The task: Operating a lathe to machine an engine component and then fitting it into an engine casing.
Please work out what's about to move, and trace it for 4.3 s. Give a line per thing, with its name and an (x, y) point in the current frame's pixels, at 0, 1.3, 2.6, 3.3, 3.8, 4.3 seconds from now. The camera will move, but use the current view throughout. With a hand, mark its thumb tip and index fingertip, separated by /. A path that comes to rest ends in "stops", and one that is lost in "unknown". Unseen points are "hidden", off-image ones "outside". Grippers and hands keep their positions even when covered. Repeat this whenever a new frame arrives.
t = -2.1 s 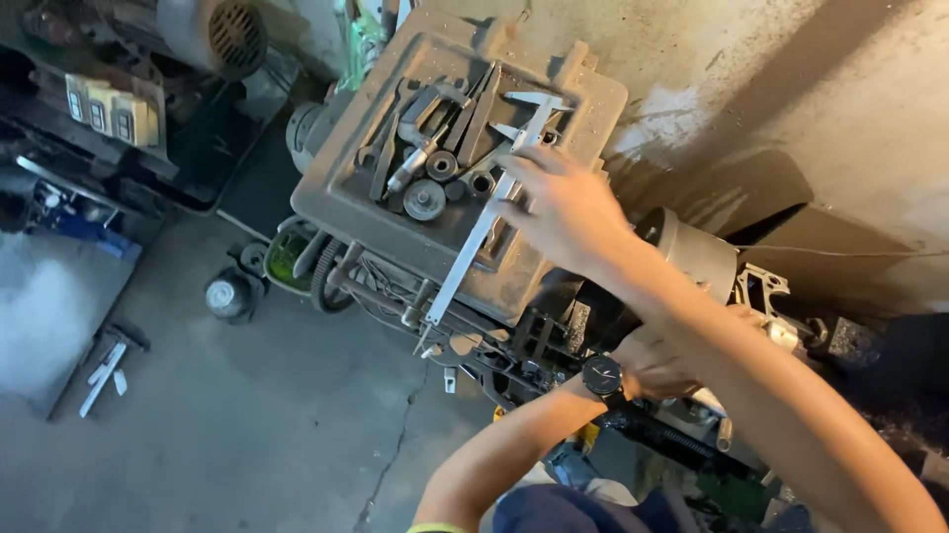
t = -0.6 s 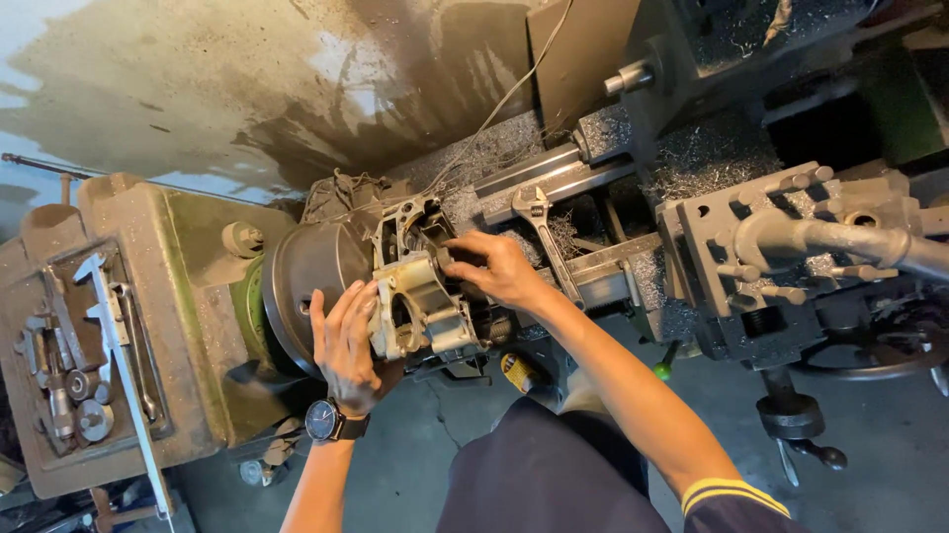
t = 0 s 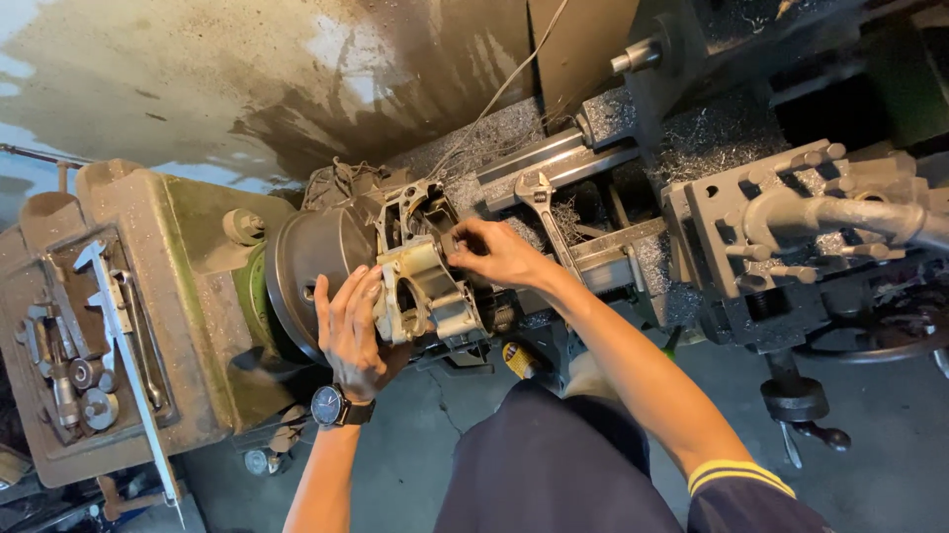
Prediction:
aluminium engine casing: (426, 269) (419, 274) (531, 214) (509, 159) (512, 185) (630, 152)
round lathe chuck: (319, 274) (319, 274) (448, 201) (456, 215) (493, 239) (493, 239)
left hand: (419, 318)/(374, 281) (410, 316)/(363, 285) (398, 127)/(392, 156) (447, 307)/(418, 294) (501, 154)/(470, 91) (648, 104)/(599, 12)
right hand: (447, 253)/(452, 241) (437, 257)/(444, 237) (550, 190)/(545, 179) (550, 216)/(542, 189) (588, 221)/(582, 205) (707, 185)/(691, 172)

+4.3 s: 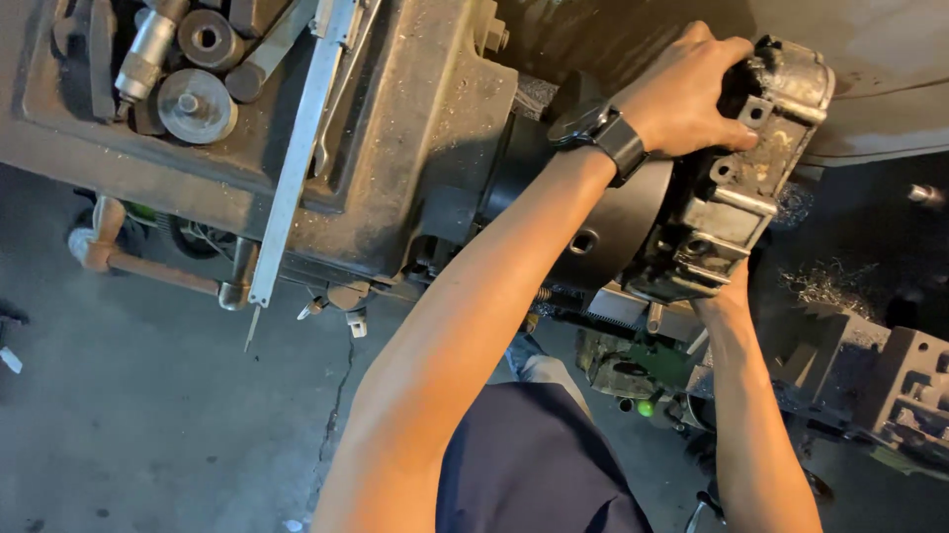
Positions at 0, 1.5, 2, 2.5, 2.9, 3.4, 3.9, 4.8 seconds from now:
aluminium engine casing: (737, 170) (588, 167) (666, 208) (749, 201) (810, 183) (857, 175) (822, 173) (822, 173)
round lathe chuck: (601, 207) (469, 155) (501, 175) (492, 186) (482, 176) (484, 171) (416, 168) (354, 205)
adjustable wrench: (654, 315) (654, 315) (654, 315) (654, 315) (654, 315) (654, 315) (650, 198) (667, 234)
steel nut: hidden hidden hidden hidden hidden (714, 165) (687, 181) (637, 211)
left hand: (751, 137)/(746, 36) (424, 193)/(400, 152) (485, 214)/(452, 168) (517, 80)/(487, 102) (513, 98)/(495, 95) (514, 190)/(485, 148) (454, 93)/(433, 76) (377, 150)/(360, 133)
right hand: (720, 230)/(708, 215) (584, 203)/(579, 185) (595, 226)/(604, 184) (620, 197)/(610, 191) (617, 192)/(612, 184) (619, 208)/(624, 171) (585, 238)/(607, 231) (593, 254)/(588, 259)

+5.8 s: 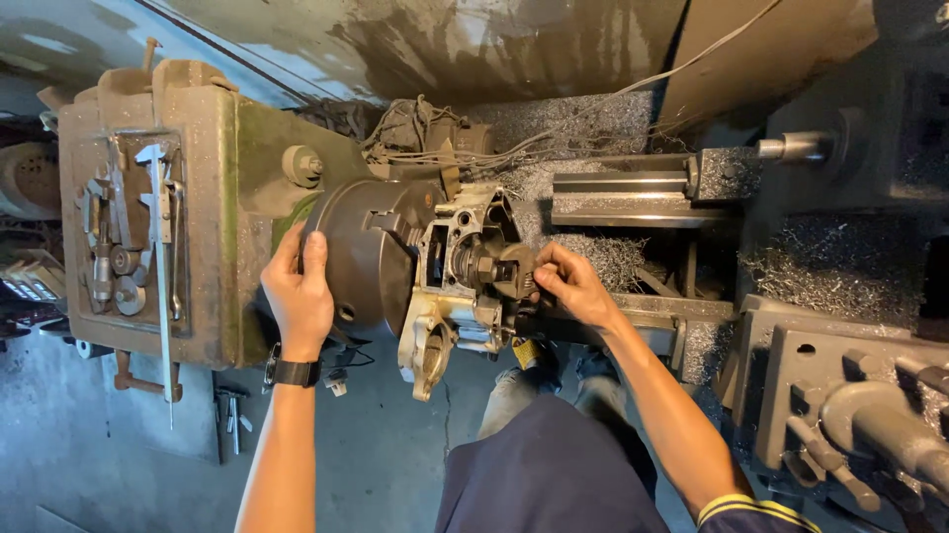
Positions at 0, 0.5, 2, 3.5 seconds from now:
round lathe chuck: (368, 256) (374, 261) (397, 196) (416, 163)
adjustable wrench: (522, 275) (520, 276) (541, 290) (563, 237)
left hand: (318, 235)/(315, 219) (325, 237)/(323, 223) (356, 137)/(347, 167) (379, 104)/(366, 135)
right hand: (535, 273)/(537, 273) (528, 270)/(527, 270) (551, 321)/(527, 322) (571, 264)/(575, 277)

